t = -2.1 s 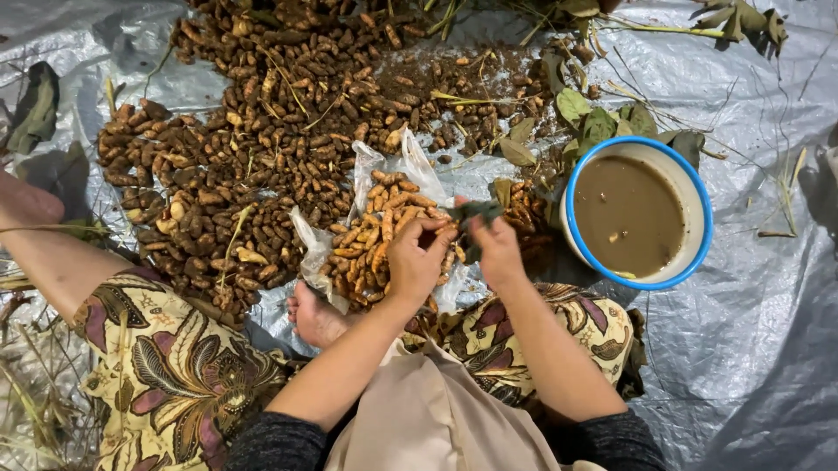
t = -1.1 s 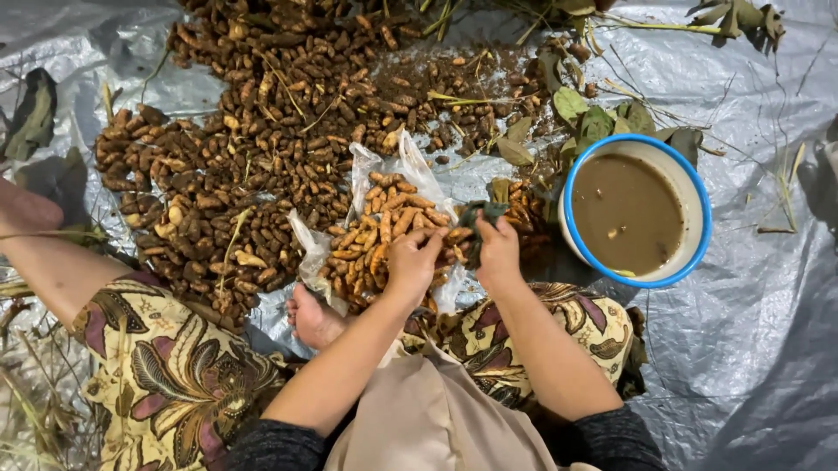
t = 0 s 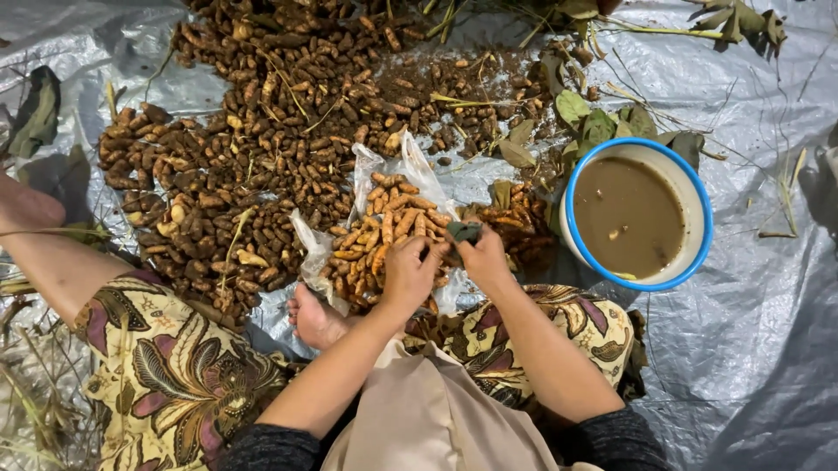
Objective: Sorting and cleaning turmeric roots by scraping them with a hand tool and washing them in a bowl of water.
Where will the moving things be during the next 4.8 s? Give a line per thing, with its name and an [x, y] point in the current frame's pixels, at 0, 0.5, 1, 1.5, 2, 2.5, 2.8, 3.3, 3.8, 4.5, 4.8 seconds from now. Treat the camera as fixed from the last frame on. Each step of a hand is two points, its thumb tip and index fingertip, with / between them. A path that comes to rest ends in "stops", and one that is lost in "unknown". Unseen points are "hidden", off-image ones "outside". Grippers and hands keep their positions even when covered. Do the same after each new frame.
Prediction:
dark green scrubbing cloth: [465, 233] [545, 199] [516, 218] [538, 204] [499, 226] [498, 212] [477, 222] [499, 218] [469, 238] [493, 221] [464, 231]
short orange turmeric root: [443, 243] [400, 215] hidden hidden hidden hidden hidden hidden hidden hidden hidden
slender orange turmeric root: hidden hidden hidden hidden [468, 228] [472, 233] [452, 227] [470, 237] [445, 224] [451, 224] [439, 231]
left hand: [446, 243]/[437, 254] [415, 213]/[418, 219] [377, 205]/[373, 194] [399, 212]/[398, 203] [463, 235]/[459, 228] [464, 239]/[460, 255] [447, 222]/[453, 248] [468, 233]/[470, 263] [445, 220]/[448, 239] [445, 230]/[442, 226] [444, 233]/[447, 236]
right hand: [451, 240]/[450, 237] [532, 195]/[539, 189] [514, 231]/[524, 211] [535, 216]/[546, 202] [488, 226]/[494, 211] [496, 207]/[493, 211] [460, 224]/[468, 205] [493, 208]/[487, 217] [445, 240]/[452, 220] [497, 199]/[480, 210] [452, 226]/[456, 221]

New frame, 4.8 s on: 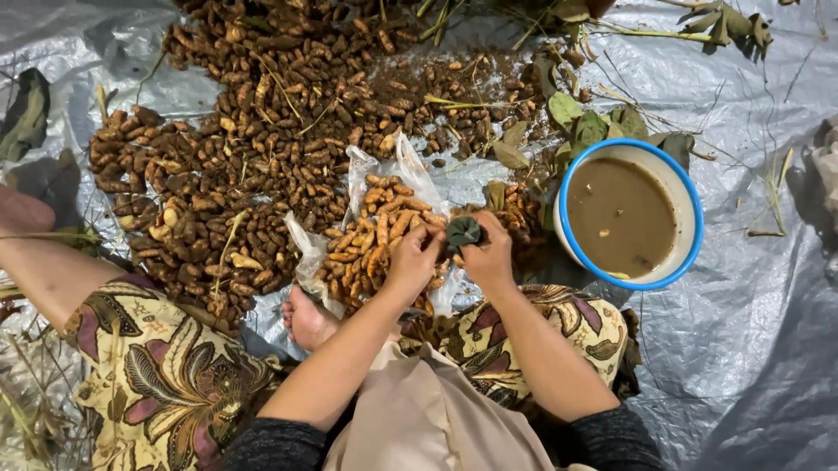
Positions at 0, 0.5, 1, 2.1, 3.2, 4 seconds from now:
dark green scrubbing cloth: [463, 233] [480, 227] [543, 204] [461, 234] [465, 216] [467, 227]
slender orange turmeric root: [439, 233] [443, 236] [403, 220] hidden hidden hidden
left hand: [443, 234]/[446, 238] [440, 233]/[440, 239] [414, 217]/[414, 215] [438, 221]/[435, 216] [439, 230]/[435, 230] [445, 243]/[440, 230]
right hand: [452, 228]/[456, 223] [461, 216]/[464, 206] [520, 202]/[530, 203] [466, 226]/[450, 216] [451, 219]/[452, 213] [451, 218]/[453, 217]

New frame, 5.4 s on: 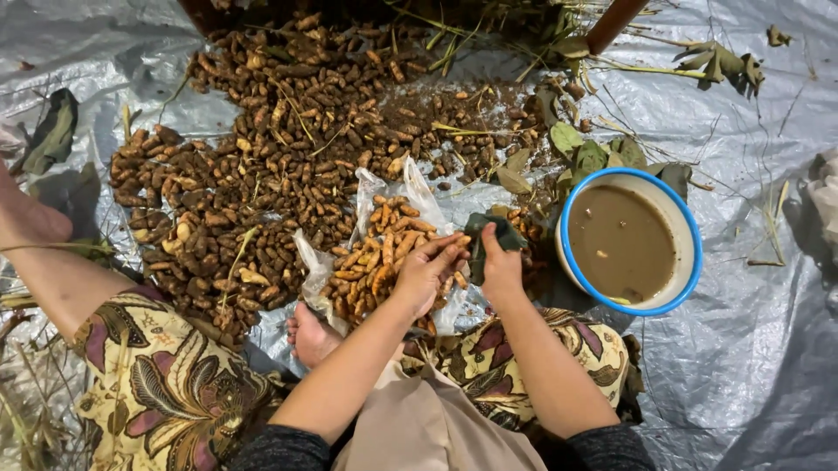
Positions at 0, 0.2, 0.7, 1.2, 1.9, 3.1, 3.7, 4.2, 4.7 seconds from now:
dark green scrubbing cloth: [490, 238] [476, 243] [479, 241] [477, 240] [488, 237] [491, 241] [477, 243] [476, 241] [468, 244]
knobbly turmeric root: [457, 245] [449, 245] [452, 250] [447, 246] [428, 237] [457, 248] [450, 252] stops
left hand: [455, 244]/[456, 235] [450, 243]/[450, 238] [443, 241]/[444, 247] [438, 239]/[441, 242] [443, 244]/[431, 222] [452, 257]/[453, 247] [442, 251]/[445, 248] [436, 246]/[442, 259] [450, 254]/[447, 262]
right hand: [489, 220]/[484, 224] [453, 243]/[457, 235] [453, 242]/[458, 234] [484, 231]/[472, 228] [487, 231]/[482, 234] [475, 240]/[476, 240] [467, 243]/[466, 237] [463, 236]/[468, 231] [462, 240]/[463, 249]

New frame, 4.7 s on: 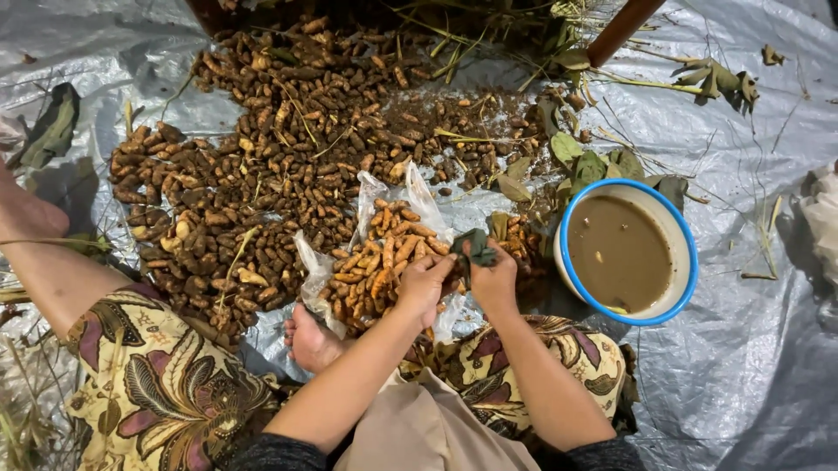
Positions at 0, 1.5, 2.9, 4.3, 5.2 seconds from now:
knobbly turmeric root: [454, 262] [455, 251] [440, 250] [438, 253] [445, 255]
left hand: [454, 258]/[450, 265] [457, 258]/[454, 249] [444, 257]/[447, 240] [440, 259]/[440, 246] [437, 255]/[439, 255]
right hand: [467, 244]/[468, 253] [456, 249]/[467, 243] [460, 250]/[468, 237] [450, 250]/[456, 244] [474, 240]/[472, 238]

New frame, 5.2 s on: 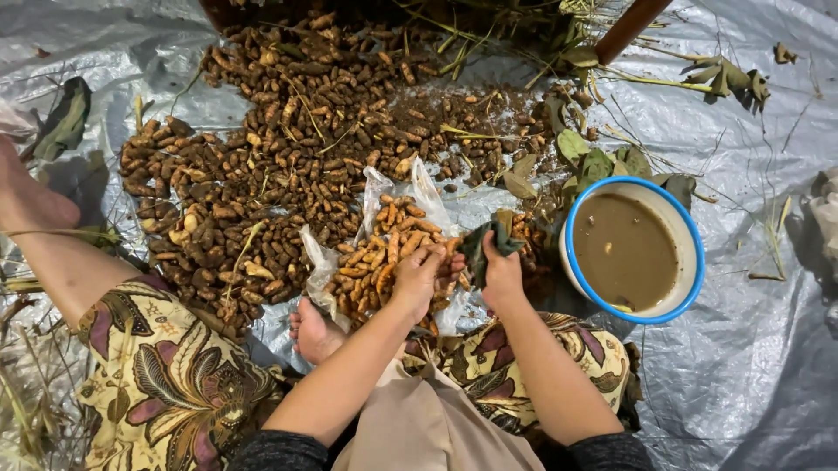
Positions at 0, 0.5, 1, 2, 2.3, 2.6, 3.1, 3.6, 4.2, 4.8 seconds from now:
dark green scrubbing cloth: [487, 246] [478, 239] [541, 215] [499, 230] [450, 282] [480, 249] [500, 230] [482, 237] [462, 234] [465, 237]
knobbly turmeric root: [450, 250] [451, 248] [430, 217] hidden hidden hidden hidden hidden hidden hidden
large branched turmeric root: hidden hidden hidden hidden [452, 238] [441, 240] [463, 251] [455, 246] [449, 249] [446, 255]
left hand: [442, 250]/[445, 249] [447, 251]/[448, 248] [439, 225]/[436, 218] [418, 237]/[421, 232] [440, 242]/[445, 232] [440, 251]/[441, 236] [456, 261]/[453, 242] [445, 251]/[450, 238] [449, 259]/[449, 249] [435, 249]/[444, 251]
right hand: [480, 235]/[478, 233] [472, 234]/[472, 245] [521, 214]/[526, 211] [509, 243]/[507, 217] [458, 262]/[444, 259] [466, 249]/[467, 224] [493, 221]/[490, 221] [470, 238]/[475, 230] [451, 236]/[457, 240] [456, 237]/[460, 233]

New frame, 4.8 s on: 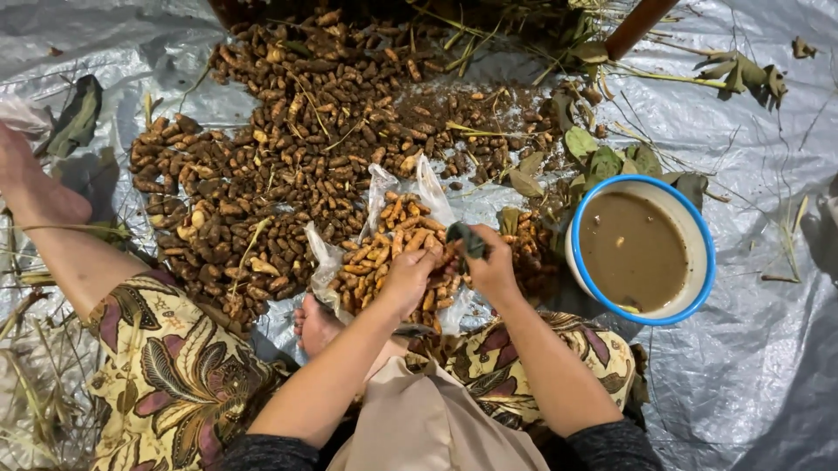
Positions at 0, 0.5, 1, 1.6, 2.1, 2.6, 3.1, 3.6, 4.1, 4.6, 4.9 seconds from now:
large branched turmeric root: [446, 256] [442, 251] [430, 253] [443, 256] [444, 259] [440, 265] [442, 265] [446, 267] [447, 273] [444, 253] [430, 250]
left hand: [436, 250]/[445, 253] [441, 247]/[443, 250] [422, 237]/[429, 240] [436, 246]/[442, 276] [436, 242]/[440, 251] [432, 246]/[432, 251] [426, 234]/[445, 252] [435, 249]/[441, 264] [444, 257]/[444, 273] [446, 252]/[441, 257] [429, 246]/[436, 257]
right hand: [456, 239]/[460, 234] [447, 249]/[454, 244] [455, 246]/[448, 221] [479, 228]/[473, 246] [461, 236]/[458, 243] [443, 243]/[446, 243] [448, 250]/[456, 241] [486, 230]/[482, 247] [465, 240]/[466, 241] [457, 242]/[455, 251] [448, 245]/[448, 246]

